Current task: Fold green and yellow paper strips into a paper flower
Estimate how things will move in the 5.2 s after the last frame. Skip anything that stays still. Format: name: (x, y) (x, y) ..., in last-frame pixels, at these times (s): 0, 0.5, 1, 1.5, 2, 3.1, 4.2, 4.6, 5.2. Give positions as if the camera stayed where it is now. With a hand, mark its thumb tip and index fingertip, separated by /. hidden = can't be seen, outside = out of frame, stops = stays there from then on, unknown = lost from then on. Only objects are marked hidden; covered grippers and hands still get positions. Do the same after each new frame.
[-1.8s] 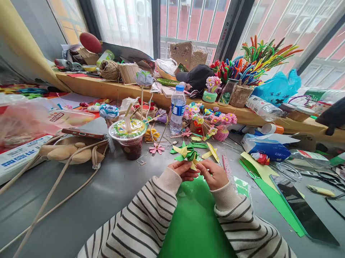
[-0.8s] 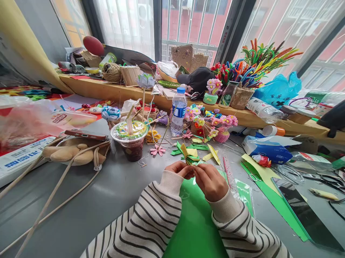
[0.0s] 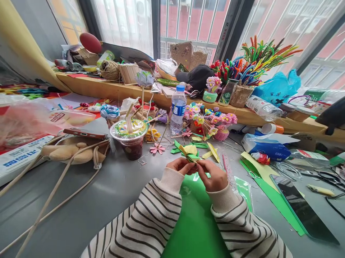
left hand: (196, 163)/(193, 164) (193, 160)/(188, 159) (193, 161)/(188, 160) (192, 161)/(185, 159) (192, 161)/(188, 158) (192, 163)/(188, 161) (195, 163)/(189, 162) (194, 162)/(188, 161) (193, 161)/(188, 158)
right hand: (199, 166)/(194, 163) (194, 167)/(192, 161) (193, 166)/(191, 163) (192, 166)/(192, 162) (191, 165)/(192, 159) (192, 166)/(191, 161) (194, 166)/(193, 161) stops

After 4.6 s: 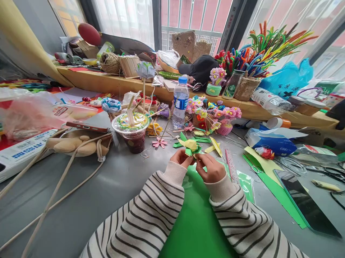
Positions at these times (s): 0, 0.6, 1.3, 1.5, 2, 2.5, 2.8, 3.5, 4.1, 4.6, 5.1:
right hand: (199, 159)/(195, 155) (199, 159)/(194, 154) (201, 161)/(197, 153) (202, 161)/(198, 154) (201, 164)/(196, 158) (201, 163)/(197, 159) (201, 163)/(199, 163) (201, 162)/(197, 157) (201, 163)/(196, 157) (201, 162)/(196, 158) (201, 163)/(196, 155)

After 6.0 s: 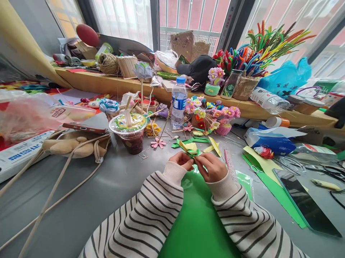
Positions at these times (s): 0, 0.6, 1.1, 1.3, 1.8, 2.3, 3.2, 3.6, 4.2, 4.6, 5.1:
left hand: (197, 161)/(189, 161) (198, 161)/(190, 161) (198, 162)/(190, 162) (197, 161)/(189, 161) (198, 163)/(191, 164) (195, 159)/(189, 160) (192, 156)/(179, 154) (191, 158)/(195, 152) stops
right hand: (197, 162)/(194, 159) (196, 161)/(195, 161) (198, 161)/(196, 162) (197, 162)/(196, 162) (198, 162)/(196, 164) (200, 162)/(194, 159) (202, 161)/(199, 153) stops

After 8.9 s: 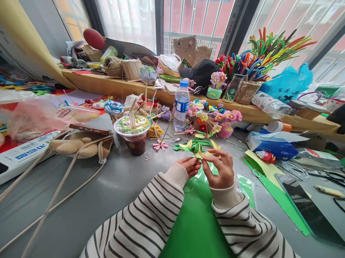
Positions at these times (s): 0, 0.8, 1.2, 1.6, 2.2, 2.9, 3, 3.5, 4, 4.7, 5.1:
left hand: (198, 158)/(198, 158) (199, 160)/(193, 159) (199, 160)/(194, 160) (198, 161)/(196, 159) (198, 161)/(196, 160) (196, 160)/(194, 162) (196, 160)/(195, 163) (196, 161)/(195, 163) (194, 161)/(194, 167) stops
right hand: (205, 161)/(202, 158) (201, 163)/(200, 157) (202, 162)/(199, 160) (202, 162)/(199, 158) (199, 159)/(198, 158) (199, 161)/(197, 159) (198, 161)/(198, 159) (200, 162)/(197, 159) (197, 163)/(196, 159) (199, 163)/(195, 159) (199, 164)/(195, 162)

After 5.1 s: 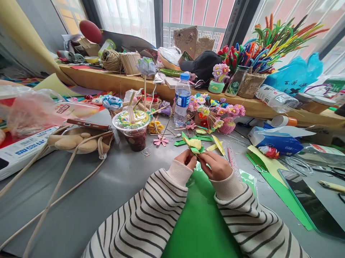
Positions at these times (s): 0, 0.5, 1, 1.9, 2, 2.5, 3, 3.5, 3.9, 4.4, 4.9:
green and yellow folded paper flower: (194, 145) (192, 144) (192, 144) (195, 145) (196, 146) (196, 146) (195, 146) (198, 145) (199, 146) (199, 146) (200, 149)
left hand: (197, 156)/(194, 161) (197, 153)/(195, 157) (197, 153)/(196, 154) (196, 155)/(195, 161) (197, 155)/(194, 161) (197, 154)/(194, 161) (195, 154)/(194, 160) (202, 156)/(197, 161) (200, 157)/(196, 162) (200, 157)/(196, 164) (204, 159)/(198, 165)
right hand: (200, 159)/(196, 157) (201, 157)/(198, 153) (200, 159)/(198, 153) (199, 161)/(197, 161) (199, 160)/(198, 160) (200, 160)/(199, 159) (199, 160)/(199, 157) (203, 156)/(200, 158) (204, 155)/(203, 157) stops

